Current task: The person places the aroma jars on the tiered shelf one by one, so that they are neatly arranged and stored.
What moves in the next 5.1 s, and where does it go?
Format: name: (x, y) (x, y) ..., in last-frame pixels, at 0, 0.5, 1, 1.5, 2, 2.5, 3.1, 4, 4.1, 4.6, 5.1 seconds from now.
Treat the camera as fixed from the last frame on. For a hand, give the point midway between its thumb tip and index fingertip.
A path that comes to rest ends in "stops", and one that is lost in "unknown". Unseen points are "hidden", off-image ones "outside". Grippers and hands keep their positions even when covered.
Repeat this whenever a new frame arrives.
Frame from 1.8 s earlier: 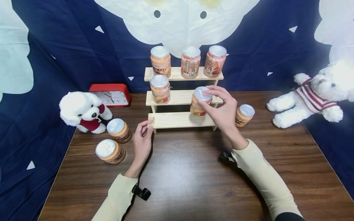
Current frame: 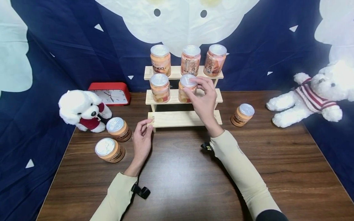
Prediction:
right hand: (183, 84) (182, 82) (184, 80) (191, 82) (194, 87) (207, 91) (215, 100) (232, 106) (235, 106) (243, 108) (245, 109)

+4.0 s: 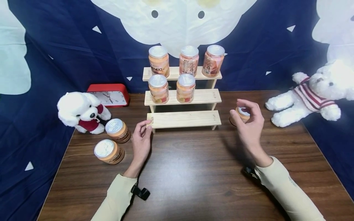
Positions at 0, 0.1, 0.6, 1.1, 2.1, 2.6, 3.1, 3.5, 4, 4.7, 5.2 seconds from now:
orange aroma jar with silver lid: (241, 115) (241, 115) (241, 115) (241, 115) (241, 115) (241, 115) (240, 115) (239, 114) (235, 113) (227, 106) (221, 99)
right hand: (231, 106) (233, 106) (242, 108) (244, 109) (241, 112) (241, 112) (240, 112) (239, 111) (234, 110) (226, 102) (219, 93)

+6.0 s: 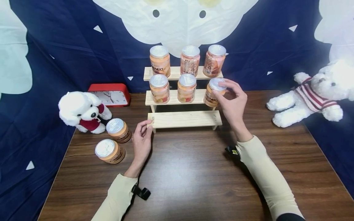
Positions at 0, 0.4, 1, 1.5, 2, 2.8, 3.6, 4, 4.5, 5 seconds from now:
right hand: (212, 86) (211, 84) (210, 82) (210, 82) (215, 81) (221, 95) (220, 111) (217, 115) (214, 120) (213, 120)

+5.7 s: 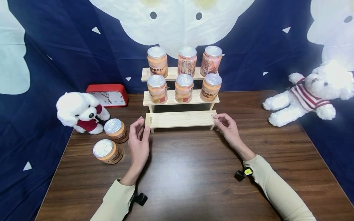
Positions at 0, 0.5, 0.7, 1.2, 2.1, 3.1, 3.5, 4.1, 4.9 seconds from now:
orange aroma jar with silver lid: (108, 152) (108, 152) (108, 152) (108, 152) (108, 152) (108, 151) (111, 153) (128, 154) (156, 146)
left hand: (140, 124) (139, 130) (133, 132) (111, 133) (100, 144) (102, 148) (105, 148) (123, 150) (155, 145)

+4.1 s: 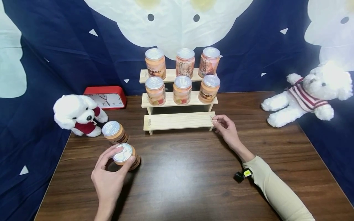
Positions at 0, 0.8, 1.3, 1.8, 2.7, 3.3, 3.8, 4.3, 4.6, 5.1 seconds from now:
orange aroma jar with silver lid: (127, 157) (155, 149) (170, 138) (177, 126) (180, 116) (190, 114) (195, 113) (199, 112) stops
left hand: (121, 153) (153, 147) (170, 136) (178, 123) (180, 114) (188, 112) (193, 110) (196, 109) (196, 109) (187, 112)

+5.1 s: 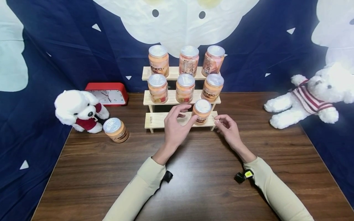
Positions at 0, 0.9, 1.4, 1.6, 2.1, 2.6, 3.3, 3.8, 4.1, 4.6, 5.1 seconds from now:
orange aroma jar with silver lid: (116, 130) (116, 130) (116, 130) (116, 130) (116, 130) (116, 130) (117, 130) (117, 130) (119, 131) (124, 128) (130, 125)
left hand: (190, 111) (166, 119) (140, 116) (128, 114) (109, 120) (107, 127) (110, 129) (109, 127) (111, 127) (115, 125) (122, 122)

